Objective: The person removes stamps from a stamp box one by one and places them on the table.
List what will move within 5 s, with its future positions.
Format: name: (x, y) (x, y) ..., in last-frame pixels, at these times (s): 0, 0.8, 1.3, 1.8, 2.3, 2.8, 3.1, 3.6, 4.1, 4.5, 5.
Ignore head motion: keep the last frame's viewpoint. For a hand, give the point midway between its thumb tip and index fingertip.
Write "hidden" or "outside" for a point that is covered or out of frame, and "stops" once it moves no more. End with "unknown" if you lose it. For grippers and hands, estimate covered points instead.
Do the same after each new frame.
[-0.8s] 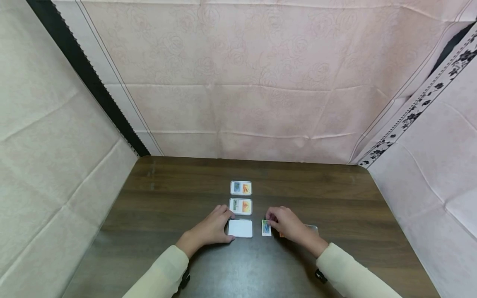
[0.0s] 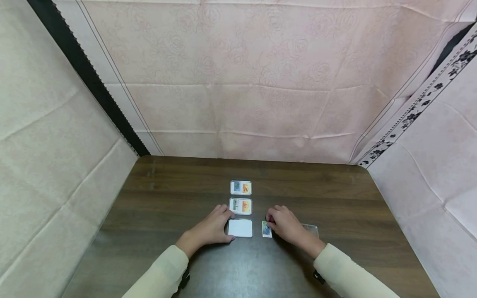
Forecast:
left hand: (233, 228) (233, 228) (235, 225) (245, 220) (259, 219) (277, 221) (287, 225) (297, 230) (298, 234) stops
right hand: (266, 224) (265, 223) (267, 222) (276, 220) (286, 219) (300, 226) (305, 230) (308, 232) stops

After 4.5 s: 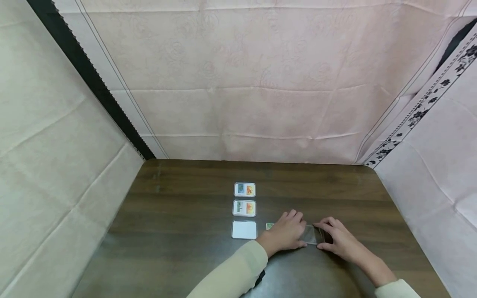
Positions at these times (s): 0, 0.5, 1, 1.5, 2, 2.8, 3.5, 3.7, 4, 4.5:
clear plastic box lid: (311, 235) (311, 235) (307, 233) (299, 231) (286, 230) (269, 228) (253, 227) (250, 227) (246, 227) (243, 229)
left hand: (304, 236) (303, 237) (299, 233) (290, 231) (279, 228) (262, 227) (248, 227) (245, 228) (242, 228) (240, 228)
right hand: (314, 235) (314, 236) (309, 234) (301, 231) (290, 229) (273, 229) (258, 228) (254, 229) (250, 229) (248, 230)

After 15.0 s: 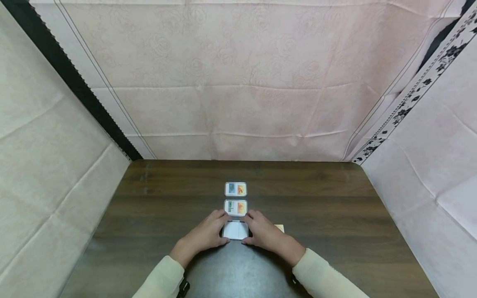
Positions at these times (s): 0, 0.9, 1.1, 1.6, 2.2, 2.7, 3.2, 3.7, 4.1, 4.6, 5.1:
left hand: (231, 230) (231, 230) (231, 230) (231, 229) (231, 223) (229, 208) stops
right hand: (239, 230) (239, 231) (239, 231) (239, 231) (242, 225) (242, 211) stops

